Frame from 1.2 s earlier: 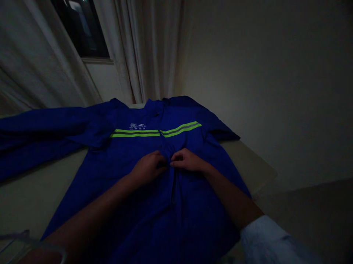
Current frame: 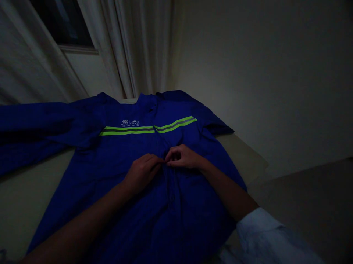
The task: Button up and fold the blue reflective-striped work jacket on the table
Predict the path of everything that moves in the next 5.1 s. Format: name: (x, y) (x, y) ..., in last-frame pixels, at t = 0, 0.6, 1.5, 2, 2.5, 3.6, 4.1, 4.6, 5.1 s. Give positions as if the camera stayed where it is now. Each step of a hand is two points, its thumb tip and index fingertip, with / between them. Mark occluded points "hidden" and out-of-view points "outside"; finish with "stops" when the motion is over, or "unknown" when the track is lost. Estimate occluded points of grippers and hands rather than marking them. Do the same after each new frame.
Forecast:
left hand: (159, 162)/(164, 163) (160, 169)/(162, 169) (161, 169)/(162, 170) (163, 166)/(162, 166) (162, 169)/(160, 167) (162, 166)/(158, 167) (160, 167)/(158, 168) (163, 168)/(159, 154) (154, 147)/(154, 149)
right hand: (166, 166)/(166, 163) (167, 167)/(166, 166) (168, 170)/(166, 167) (167, 168)/(167, 167) (165, 168)/(164, 167) (162, 162)/(163, 161) (162, 163)/(163, 162) (163, 152)/(167, 157) (162, 145)/(160, 142)

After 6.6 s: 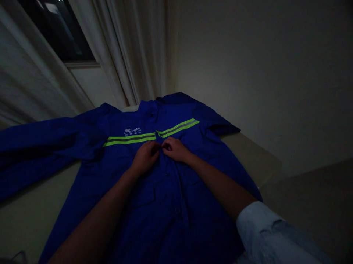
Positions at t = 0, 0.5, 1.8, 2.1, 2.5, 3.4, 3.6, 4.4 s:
blue work jacket with reflective stripes: (160, 176) (160, 176) (161, 175) (160, 171) (158, 164) (154, 159) (155, 158) (152, 157)
left hand: (157, 151)/(160, 148) (157, 151)/(160, 149) (155, 147)/(159, 145) (155, 148)/(155, 140) (163, 149)/(159, 140) stops
right hand: (164, 150)/(161, 149) (164, 150)/(161, 149) (165, 143)/(162, 135) (152, 142)/(150, 138) (153, 128)/(151, 123) (158, 110)/(152, 105) (161, 108)/(158, 102) (153, 101)/(152, 91)

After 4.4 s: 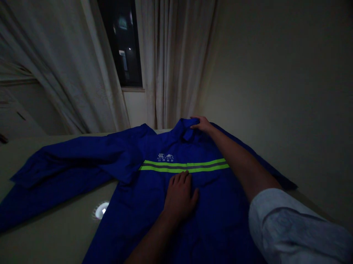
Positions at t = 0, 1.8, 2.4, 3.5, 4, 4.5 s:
blue work jacket with reflective stripes: (181, 194) (194, 200) (189, 200) (196, 210) (194, 215) (195, 208)
left hand: (197, 188)/(193, 175) (162, 143)/(163, 143) (205, 166)/(205, 158) unknown
right hand: (189, 130)/(189, 120) (198, 151)/(203, 144) (276, 172)/(282, 173) (230, 170)/(223, 166) (228, 172)/(214, 161) (221, 177)/(212, 172)

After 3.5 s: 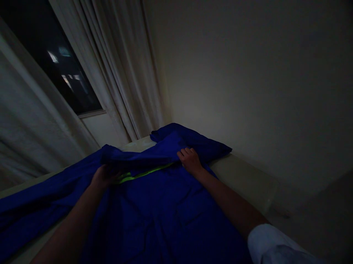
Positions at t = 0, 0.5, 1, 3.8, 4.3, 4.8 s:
blue work jacket with reflective stripes: (160, 202) (160, 207) (160, 201) (154, 210) (154, 209) (158, 210)
right hand: (182, 158)/(178, 156) (182, 160)/(169, 155) (179, 166)/(172, 164) (187, 162)/(181, 156) stops

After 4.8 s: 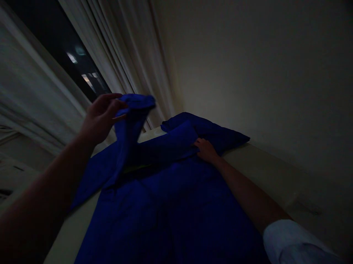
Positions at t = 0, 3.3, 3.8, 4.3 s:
blue work jacket with reflective stripes: (168, 194) outside hidden (188, 135)
left hand: (119, 103)/(120, 99) (94, 232)/(106, 231) (141, 223)/(147, 210) (159, 208)/(164, 199)
right hand: (197, 152)/(191, 146) (248, 176)/(244, 164) (222, 111)/(221, 101) (168, 134)/(170, 129)

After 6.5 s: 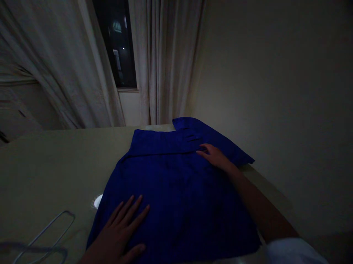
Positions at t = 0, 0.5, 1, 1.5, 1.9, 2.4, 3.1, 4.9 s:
blue work jacket with reflective stripes: (171, 194) (164, 188) (163, 188) (161, 185) (162, 183) (165, 185) (168, 185) (166, 181)
left hand: (138, 239)/(146, 208) (141, 239)/(148, 215) (140, 235)/(148, 215) (146, 251)/(149, 216) (138, 233)/(148, 216) unknown
right hand: (200, 152)/(199, 148) (162, 117)/(161, 114) (156, 141)/(156, 141) (239, 126)/(243, 122) (170, 134)/(176, 131) (165, 141)/(165, 135) (195, 217)/(189, 206) (164, 138)/(163, 135)

